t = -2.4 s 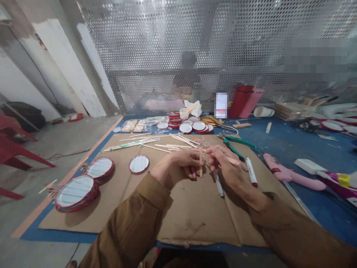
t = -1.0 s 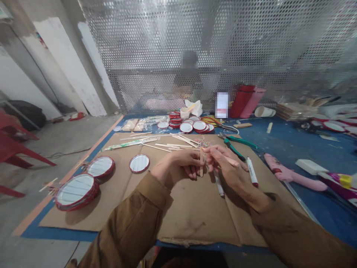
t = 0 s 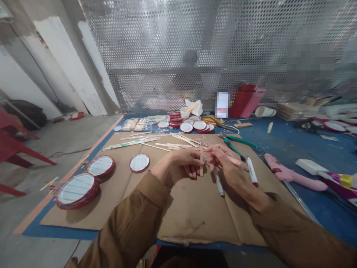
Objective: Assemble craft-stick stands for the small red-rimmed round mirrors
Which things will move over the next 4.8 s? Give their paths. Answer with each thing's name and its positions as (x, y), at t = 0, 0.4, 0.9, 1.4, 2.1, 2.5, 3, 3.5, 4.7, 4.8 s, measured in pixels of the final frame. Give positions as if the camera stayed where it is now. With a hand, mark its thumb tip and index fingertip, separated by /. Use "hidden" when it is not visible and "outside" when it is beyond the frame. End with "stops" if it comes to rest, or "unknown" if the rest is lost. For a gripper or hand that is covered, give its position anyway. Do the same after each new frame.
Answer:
wooden craft-stick assembly: (201, 161) (202, 161) (201, 161) (202, 158) (201, 148) (199, 147) (199, 151) (199, 147) stops
peach pen: (228, 158) (227, 157) (227, 157) (223, 155) (218, 153) (215, 150) (224, 153) (208, 153) (212, 152) (212, 152)
left hand: (211, 166)/(205, 171) (211, 166)/(206, 170) (210, 166)/(206, 170) (210, 160)/(206, 167) (206, 148)/(202, 157) (207, 149)/(205, 150) (207, 157)/(204, 157) (205, 150)/(199, 158) stops

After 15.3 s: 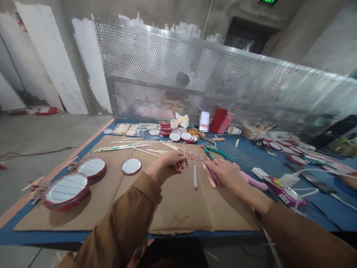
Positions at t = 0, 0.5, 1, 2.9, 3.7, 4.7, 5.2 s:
peach pen: (209, 176) (201, 168) stops
mauve pen: hidden hidden (192, 156) (187, 167) (212, 177) stops
white marker with red end: (224, 174) (224, 174) (224, 174) (224, 174) (221, 169) (196, 157) (194, 157)
right hand: (213, 168)/(205, 165) (207, 163)/(209, 166) (191, 148)/(190, 147) (181, 161)/(178, 159) (222, 172)/(219, 168) (190, 152)/(190, 153) (189, 152)/(189, 153)

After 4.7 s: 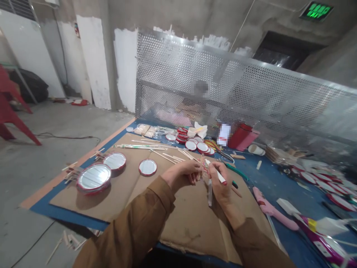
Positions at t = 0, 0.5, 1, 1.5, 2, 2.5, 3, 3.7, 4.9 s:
white marker with red end: (216, 173) (213, 172) (213, 172) (216, 171) (213, 172) (222, 172) (245, 189) hidden (250, 206)
tan-brown pen: (229, 184) (229, 184) (229, 184) (229, 184) (229, 184) (229, 184) (229, 184) hidden (218, 174)
right hand: (210, 165)/(209, 166) (207, 165)/(206, 165) (206, 166)/(205, 165) (210, 165)/(210, 166) (206, 166)/(206, 165) (215, 164)/(214, 165) (242, 190)/(234, 184) (228, 178)/(228, 181) (206, 164)/(208, 167)

